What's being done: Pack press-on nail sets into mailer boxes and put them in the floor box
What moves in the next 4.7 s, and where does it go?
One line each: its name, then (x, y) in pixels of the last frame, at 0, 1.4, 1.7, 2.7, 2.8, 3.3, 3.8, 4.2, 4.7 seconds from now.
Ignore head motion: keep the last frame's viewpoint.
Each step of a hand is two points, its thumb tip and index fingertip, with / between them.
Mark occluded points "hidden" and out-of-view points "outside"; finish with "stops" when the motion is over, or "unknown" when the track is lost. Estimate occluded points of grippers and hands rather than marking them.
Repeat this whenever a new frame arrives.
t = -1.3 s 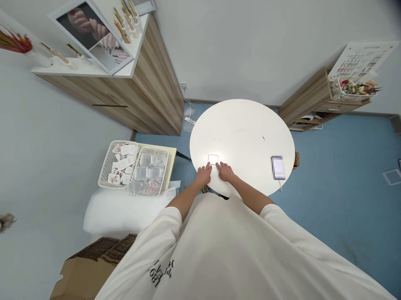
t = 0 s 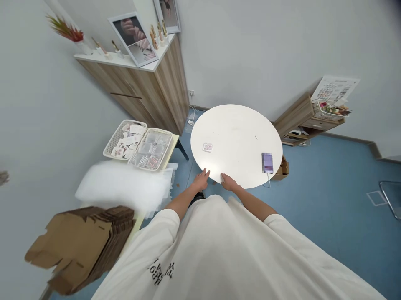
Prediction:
white foam wrapping sheet: hidden hidden hidden (158, 191) (156, 191) (154, 185) (195, 172) (217, 165) (225, 158)
left hand: (206, 183)/(210, 171) (146, 201)/(146, 192) (143, 202)/(145, 193) (136, 202)/(141, 192) (134, 201)/(140, 192) (152, 204)/(159, 193) (177, 191)/(183, 181) (207, 176)/(210, 169) (221, 171)/(222, 167)
right hand: (222, 183)/(222, 173) (163, 200)/(164, 193) (158, 200)/(159, 193) (149, 199)/(149, 194) (146, 196)/(146, 192) (159, 183)/(158, 180) (205, 171)/(203, 166) (232, 159)/(227, 155) (239, 145)/(237, 140)

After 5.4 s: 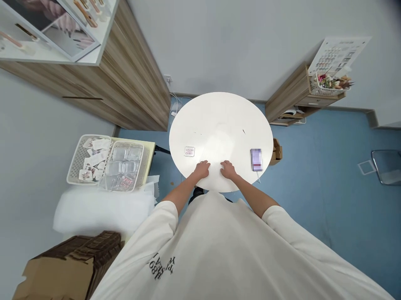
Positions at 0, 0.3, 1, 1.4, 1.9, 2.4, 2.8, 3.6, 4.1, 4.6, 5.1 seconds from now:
small clear press-on nail case: (189, 152) (189, 152) (191, 152) (202, 152) (218, 155) (218, 155) (218, 154) hidden hidden hidden hidden
left hand: (207, 171)/(211, 166) (206, 173)/(209, 167) (185, 156)/(192, 151) (196, 157)/(201, 151) (213, 158)/(219, 154) (213, 159)/(218, 155) (203, 156)/(208, 150) (206, 154)/(208, 150) (203, 154)/(206, 149) (201, 154)/(203, 149) (211, 159)/(218, 152)
right hand: (222, 170)/(221, 164) (219, 169)/(219, 161) (222, 174)/(223, 168) (224, 174)/(222, 168) (223, 172)/(222, 167) (225, 170)/(222, 168) (224, 167)/(222, 167) (230, 156)/(228, 155) (218, 164)/(215, 159) stops

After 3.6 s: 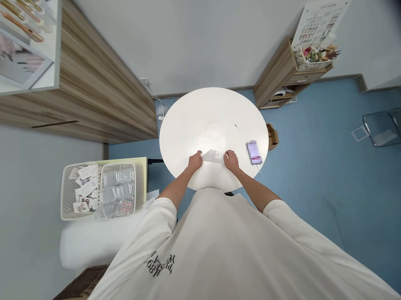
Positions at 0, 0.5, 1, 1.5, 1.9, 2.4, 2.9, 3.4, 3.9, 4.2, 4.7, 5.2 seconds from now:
left hand: (201, 158)/(202, 153) (198, 158)/(201, 152) (196, 159)/(198, 153) (207, 162)/(213, 153) (210, 164)/(213, 156) (211, 170)/(212, 166) (207, 168)/(211, 157) (203, 165)/(202, 157) (199, 158)/(194, 155) (203, 158)/(200, 158) (210, 159)/(209, 157) (210, 158)/(213, 157)
right hand: (226, 156)/(225, 155) (215, 166)/(212, 161) (217, 166)/(212, 160) (218, 166)/(213, 160) (219, 165)/(214, 161) (218, 169)/(214, 167) (217, 154)/(214, 152) (216, 156)/(213, 152) (215, 165)/(211, 160) (215, 166)/(211, 160) (216, 169)/(211, 160) (220, 166)/(217, 161)

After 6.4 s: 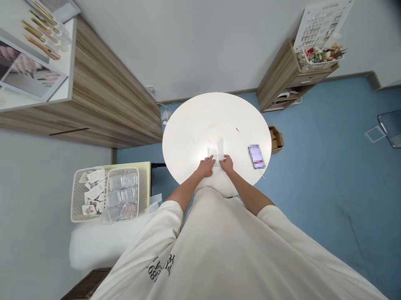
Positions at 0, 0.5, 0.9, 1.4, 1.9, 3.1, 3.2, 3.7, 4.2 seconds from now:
white foam wrapping sheet: (216, 152) (212, 153) (212, 152) (212, 155) (212, 160) (211, 155) (209, 156) (182, 155) (178, 155)
left hand: (210, 171)/(215, 161) (209, 173)/(215, 162) (207, 172)/(214, 162) (206, 172)/(214, 162) (207, 174)/(213, 166) (208, 169)/(209, 159) (206, 169)/(207, 159) (183, 168)/(182, 157) (176, 171)/(178, 157)
right hand: (221, 162)/(223, 157) (217, 162)/(215, 158) (217, 165)/(214, 158) (218, 172)/(214, 162) (218, 174)/(214, 166) (215, 158)/(215, 153) (213, 159)/(213, 153) (187, 163)/(185, 153) (184, 165)/(180, 154)

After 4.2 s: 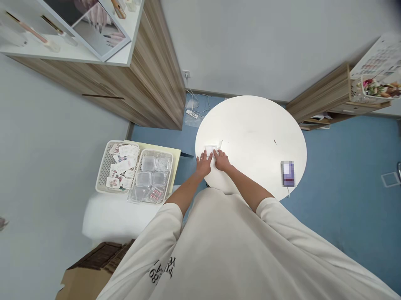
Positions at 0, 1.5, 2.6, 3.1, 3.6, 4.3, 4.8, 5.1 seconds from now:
brown cardboard mailer box: hidden hidden hidden hidden outside outside outside (54, 281)
left hand: (207, 166)/(211, 154) (232, 204)/(229, 193) (162, 223)/(160, 212) (141, 226)/(144, 218) (96, 281)/(98, 266) (101, 295)/(96, 284) outside (112, 264)/(92, 256)
right hand: (217, 163)/(214, 150) (245, 200)/(239, 194) (179, 215)/(175, 209) (161, 218)/(158, 214) (113, 268)/(110, 262) (99, 287)/(104, 281) (72, 293)/(82, 280) (102, 247)/(110, 235)

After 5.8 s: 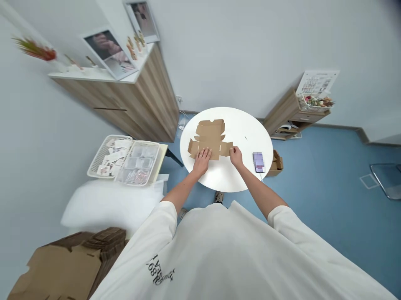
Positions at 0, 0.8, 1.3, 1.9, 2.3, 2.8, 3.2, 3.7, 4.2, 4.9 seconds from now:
brown cardboard mailer box: (210, 142) (224, 151) stops
left hand: (206, 162)/(212, 150) (217, 169)/(219, 160) (215, 167)/(216, 160) (220, 163)/(221, 160) (220, 163)/(222, 156) (221, 163)/(223, 151) (220, 162)/(222, 151) (220, 162)/(223, 152) (210, 160)/(212, 148) (211, 160)/(211, 155)
right hand: (231, 149)/(230, 149) (229, 168)/(227, 161) (227, 167)/(228, 163) (229, 165)/(229, 164) (235, 153)/(233, 151) (233, 147)/(232, 147) (234, 151)/(233, 148) (228, 162)/(229, 151) stops

